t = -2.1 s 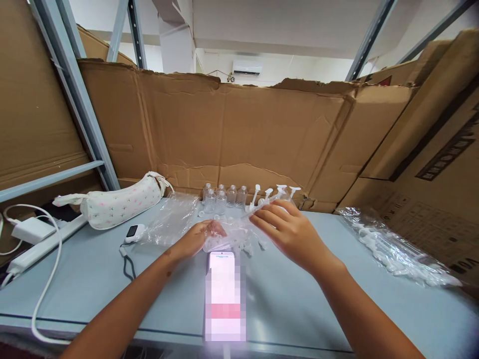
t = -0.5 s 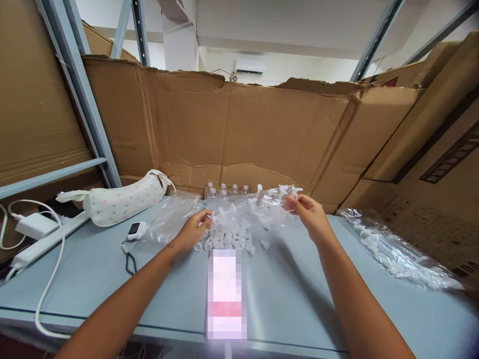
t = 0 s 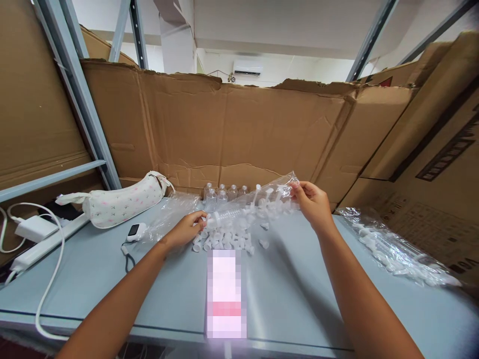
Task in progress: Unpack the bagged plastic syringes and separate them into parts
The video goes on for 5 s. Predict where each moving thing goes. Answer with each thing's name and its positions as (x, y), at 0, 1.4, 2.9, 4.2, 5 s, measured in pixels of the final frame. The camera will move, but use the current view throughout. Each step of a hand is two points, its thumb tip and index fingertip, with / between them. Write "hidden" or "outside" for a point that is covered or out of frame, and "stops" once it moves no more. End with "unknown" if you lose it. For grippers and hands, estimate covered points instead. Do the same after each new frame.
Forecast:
clear plastic bag: (253, 203) (249, 190) (256, 225) (234, 228) (250, 213)
left hand: (208, 223)/(210, 221) (200, 225)/(204, 225) (217, 217)/(219, 209) (219, 218)/(209, 194) (229, 255)/(234, 218)
right hand: (293, 184)/(289, 189) (280, 163)/(273, 168) (281, 202)/(274, 204) (253, 226)/(248, 206) (268, 213)/(260, 204)

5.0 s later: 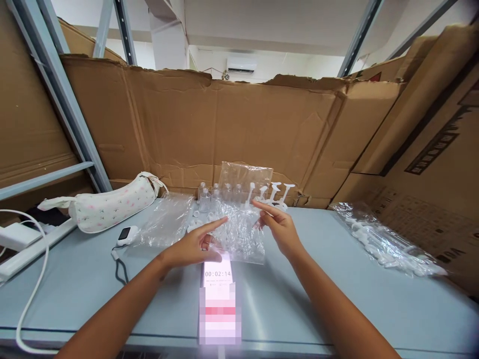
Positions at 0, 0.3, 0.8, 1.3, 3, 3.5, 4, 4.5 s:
clear plastic bag: (242, 212) (229, 202) (191, 188) (168, 220) (164, 219) stops
clear syringe barrel: hidden hidden hidden hidden (219, 215) (222, 217) (229, 229) (225, 237)
left hand: (221, 257)/(227, 218) (218, 237)/(218, 208) (170, 213)/(177, 190) (146, 223)/(151, 210) (213, 232)/(204, 233) (213, 232)/(206, 229) (219, 241)/(208, 237) (217, 232)/(205, 252)
right hand: (260, 212)/(252, 202) (245, 229)/(247, 197) (246, 224)/(239, 206) (228, 224)/(219, 215) (293, 182)/(286, 191) (285, 202)/(286, 207) (259, 201)/(251, 208) (240, 231)/(223, 229)

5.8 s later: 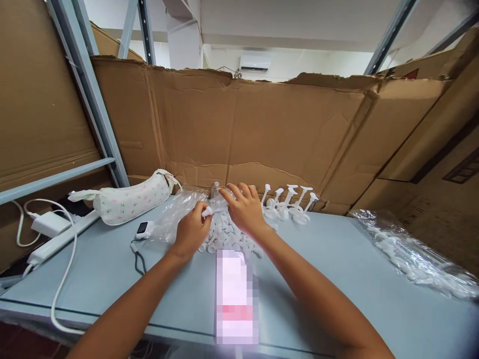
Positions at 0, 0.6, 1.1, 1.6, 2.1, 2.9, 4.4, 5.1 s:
clear syringe barrel: (220, 204) (221, 205) (242, 194) (241, 199) stops
clear plastic bag: hidden hidden hidden hidden hidden hidden (374, 243) (260, 244)
small white syringe cap: (207, 211) (208, 212) (216, 222) hidden hidden hidden hidden hidden
left hand: (208, 213)/(209, 210) (209, 215)/(207, 209) (217, 228)/(220, 222) (215, 248)/(211, 242) (217, 243)/(212, 246) (218, 240)/(214, 245) (232, 229)/(235, 231) (237, 251)/(246, 240)
right hand: (231, 200)/(220, 190) (232, 203)/(221, 194) (240, 201)/(242, 191) (241, 206)/(243, 196) (241, 207)/(242, 198) (252, 212)/(251, 207) (380, 248)/(387, 246) (278, 255)/(269, 239)

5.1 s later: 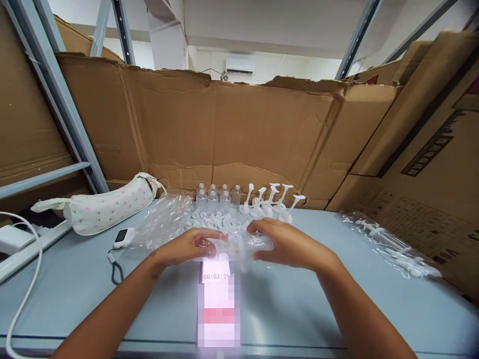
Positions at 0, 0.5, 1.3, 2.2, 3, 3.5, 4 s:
clear plastic bag: (241, 244) (235, 239) (251, 204) (266, 194) (287, 190) (252, 235) (225, 279)
clear syringe barrel: (234, 244) (235, 238) (222, 212) (217, 217) (217, 218) (218, 219) hidden
left hand: (218, 253)/(228, 241) (220, 247)/(222, 243) (209, 222)/(205, 218) (200, 227)/(201, 222) (205, 227)/(201, 219) (205, 225)/(208, 217) (223, 239)/(223, 215)
right hand: (258, 254)/(250, 239) (245, 246)/(239, 225) (293, 198)/(290, 204) (313, 195)/(309, 193) (338, 195)/(336, 193) (267, 210)/(265, 209) (246, 224)/(246, 209)

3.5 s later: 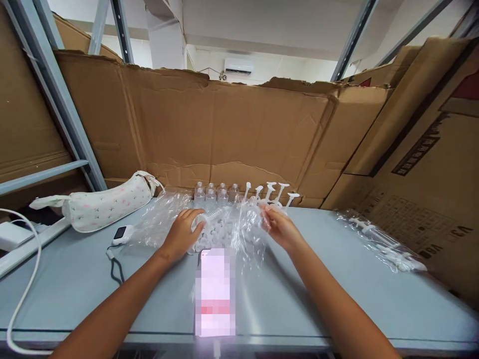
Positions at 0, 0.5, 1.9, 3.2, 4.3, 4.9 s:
clear plastic bag: (249, 231) (223, 273) (239, 220) (213, 210) (168, 216) (164, 216)
clear syringe barrel: (216, 216) hidden hidden hidden (226, 207) (227, 220)
white syringe plunger: hidden hidden hidden hidden (241, 214) (252, 213)
left hand: (204, 222)/(207, 214) (221, 235)/(221, 212) (224, 263)/(235, 245) (195, 222)/(203, 200) (155, 225)/(163, 215) (214, 232)/(212, 224)
right hand: (264, 208)/(262, 206) (243, 221)/(244, 207) (251, 219)/(246, 207) (238, 233)/(234, 212) (223, 216)/(224, 196) (255, 212)/(248, 218)

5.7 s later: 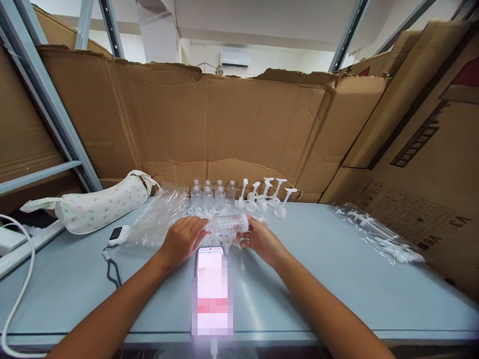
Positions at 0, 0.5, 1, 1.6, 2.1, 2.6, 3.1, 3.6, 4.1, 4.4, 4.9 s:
clear syringe barrel: (226, 224) (229, 227) (226, 222) (224, 227) (227, 224) (226, 223) (226, 223) (232, 218) (225, 229) (222, 210) (226, 191)
white syringe plunger: (248, 223) (252, 222) (250, 220) (250, 224) (250, 221) (249, 221) (249, 221) (256, 216) (250, 225) (281, 202) (276, 205)
left hand: (207, 231)/(209, 225) (212, 235)/(205, 243) (213, 230)/(210, 224) (203, 219)/(203, 239) (210, 227)/(206, 242) (209, 228)/(209, 228) (211, 229)/(209, 225) (209, 230)/(212, 218) (220, 235)/(218, 222) (221, 217)/(212, 204) (234, 199)/(238, 191)
right hand: (246, 213)/(238, 222) (251, 213)/(234, 212) (251, 213)/(239, 209) (247, 219)/(235, 213) (250, 215)/(236, 213) (249, 214)/(237, 213) (248, 216)/(236, 213) (256, 210)/(245, 207) (245, 219)/(238, 223) (282, 196)/(277, 193) (273, 206)/(274, 205)

